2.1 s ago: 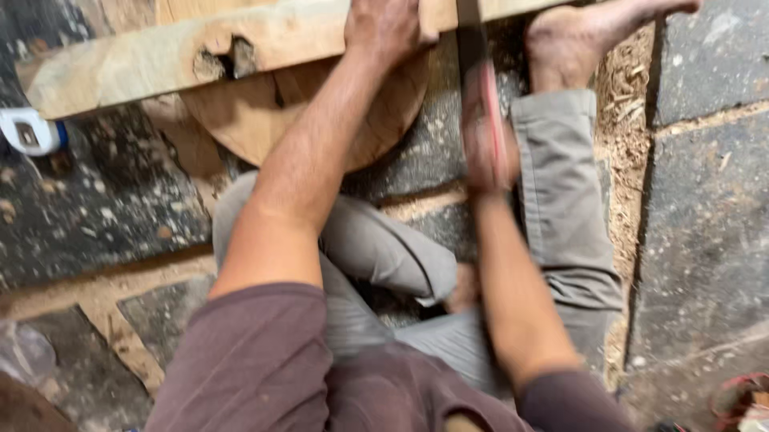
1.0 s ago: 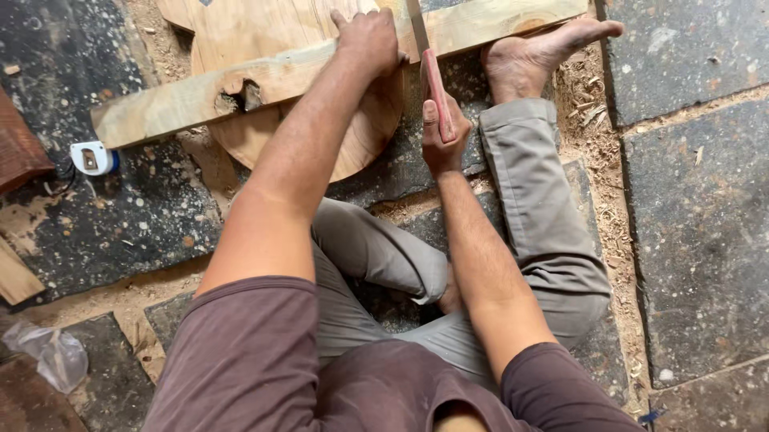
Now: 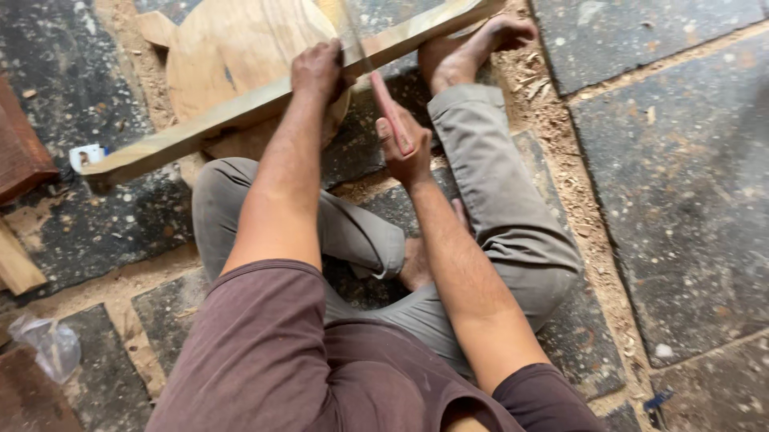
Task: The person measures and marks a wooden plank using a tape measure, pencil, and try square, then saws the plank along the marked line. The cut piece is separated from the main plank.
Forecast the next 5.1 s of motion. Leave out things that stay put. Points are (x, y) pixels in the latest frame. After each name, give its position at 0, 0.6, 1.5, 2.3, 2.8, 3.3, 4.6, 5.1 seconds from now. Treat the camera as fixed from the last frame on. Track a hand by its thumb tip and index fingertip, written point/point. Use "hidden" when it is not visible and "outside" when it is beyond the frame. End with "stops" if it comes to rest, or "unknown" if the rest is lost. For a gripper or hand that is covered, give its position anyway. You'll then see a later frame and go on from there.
hand saw with pink handle: (364, 58) (428, 87) (399, 154) (393, 126) (382, 81) (374, 74) (390, 86) (389, 112)
long wooden plank with knot hole: (274, 98) (290, 99) (288, 125) (292, 133) stops
left hand: (356, 81)/(341, 48) (376, 95)/(366, 76) (369, 126)/(356, 92) (376, 127)/(359, 98) (376, 128)/(358, 95) (374, 125)/(356, 95) (375, 118)/(358, 98) (377, 112)/(360, 91)
right hand: (383, 119)/(387, 95) (440, 162)/(436, 161) (424, 232)/(426, 203) (418, 197)/(418, 175) (402, 141)/(403, 133) (394, 136)/(395, 130) (391, 120)/(400, 106) (405, 154)/(407, 156)

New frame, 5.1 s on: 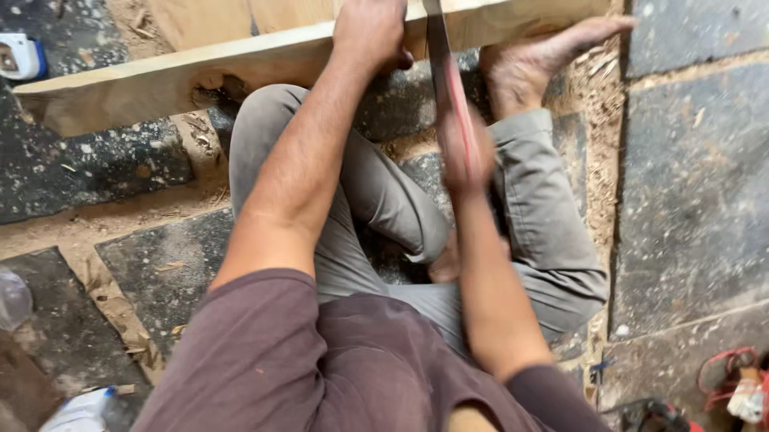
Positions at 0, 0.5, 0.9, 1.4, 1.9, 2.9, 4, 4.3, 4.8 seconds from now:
hand saw with pink handle: (442, 60) (458, 186) (442, 113) outside (436, 52) (451, 54) (456, 42) (462, 181) (451, 65)
long wooden plank with knot hole: (294, 58) (294, 58) (293, 59) (294, 52) (292, 59) (297, 34) (299, 51) (304, 57) (302, 50)
right hand: (452, 119)/(448, 118) (476, 272)/(477, 251) (461, 208)/(452, 210) (444, 98)/(445, 82) (440, 123)/(438, 109) (447, 134)/(454, 107) (458, 78)/(457, 66) (476, 294)/(475, 276) (463, 157)/(462, 128)

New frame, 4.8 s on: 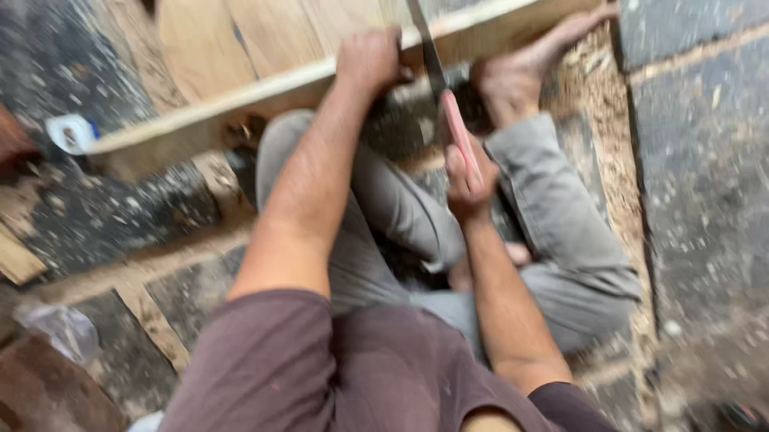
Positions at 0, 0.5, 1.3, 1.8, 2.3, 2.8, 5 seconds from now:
hand saw with pink handle: (440, 84) (438, 44) (459, 155) (438, 76) (429, 27) (442, 100) (441, 108)
left hand: (411, 76)/(392, 42) (413, 76)/(394, 46) (417, 79)/(395, 49) (415, 80)/(395, 42) (414, 76)/(395, 44) (412, 78)/(390, 51) (393, 64)/(372, 27)
right hand: (464, 168)/(459, 140) (435, 82)/(430, 58) (482, 232)/(478, 222) (462, 171)/(462, 152) (446, 97)/(441, 90) (460, 173)/(457, 159) (456, 167)/(456, 150)

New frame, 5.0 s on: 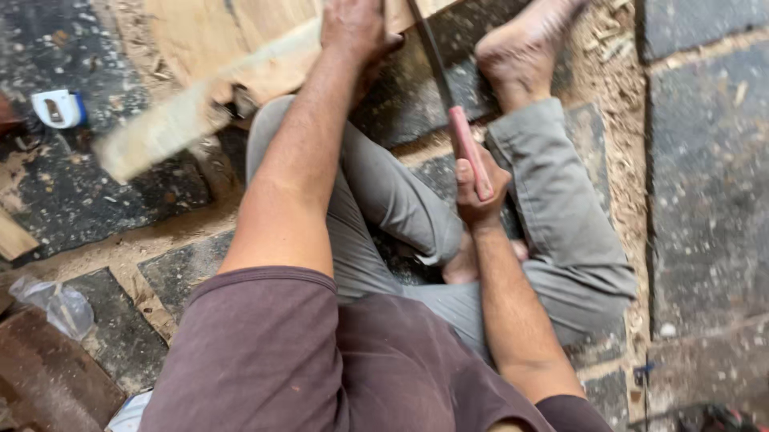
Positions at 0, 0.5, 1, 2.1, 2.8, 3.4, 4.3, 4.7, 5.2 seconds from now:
hand saw with pink handle: (446, 94) (448, 115) (449, 131) (465, 190) (475, 198) (466, 177) (433, 57) (444, 90) (460, 196)
long wooden plank with knot hole: (294, 62) (304, 74) (303, 69) (300, 74) (296, 81) (296, 84) (289, 71) (284, 82) (280, 83)
left hand: (399, 42)/(377, 1) (408, 72)/(389, 5) (407, 50)/outside (419, 63)/(395, 40) (424, 69)/(400, 46) (422, 72)/(403, 54) (410, 48)/(390, 9) (415, 66)/(394, 46) (409, 67)/(384, 43)
right hand: (458, 158)/(460, 139) (465, 199)/(469, 177) (463, 212)/(469, 190) (492, 303)/(495, 282) (489, 277)/(485, 262) (495, 276)/(491, 255) (450, 141)/(452, 120) (469, 165)/(460, 158) (480, 272)/(481, 256)

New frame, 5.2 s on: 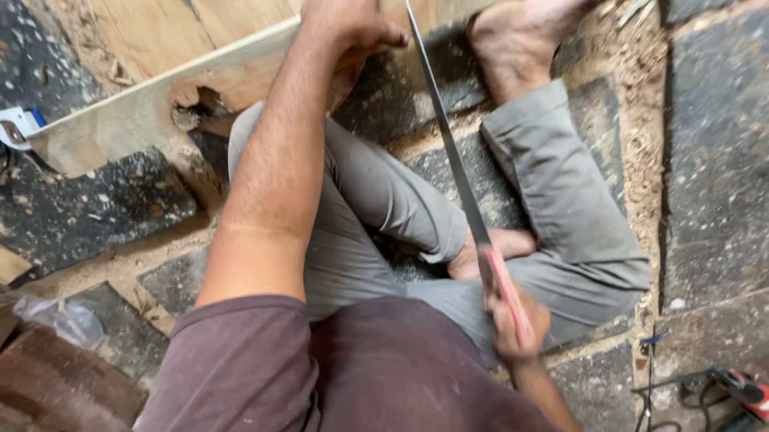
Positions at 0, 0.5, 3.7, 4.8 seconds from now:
hand saw with pink handle: (463, 186) (451, 166) (423, 27) (748, 66)
long wooden plank with knot hole: (258, 70) (252, 70) (269, 61) (242, 76)
left hand: (400, 40)/(370, 13) (396, 39)/outside (393, 29)/outside outside
right hand: (486, 267)/(487, 249) (476, 256)/(480, 232) (441, 98)/(437, 95) (651, 120)/(689, 94)

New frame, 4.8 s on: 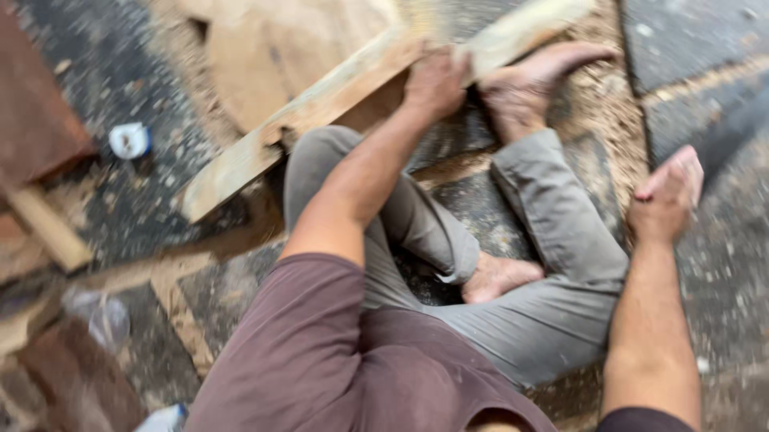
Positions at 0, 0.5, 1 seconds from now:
short wooden plank offcut: (519, 31) (314, 26) (304, 59)
left hand: (467, 81)/(471, 51) (296, 47)/(285, 29) (171, 74)/(178, 101)
right hand: (645, 185)/(674, 164) (630, 194)/(689, 158) (680, 189)/(753, 161)

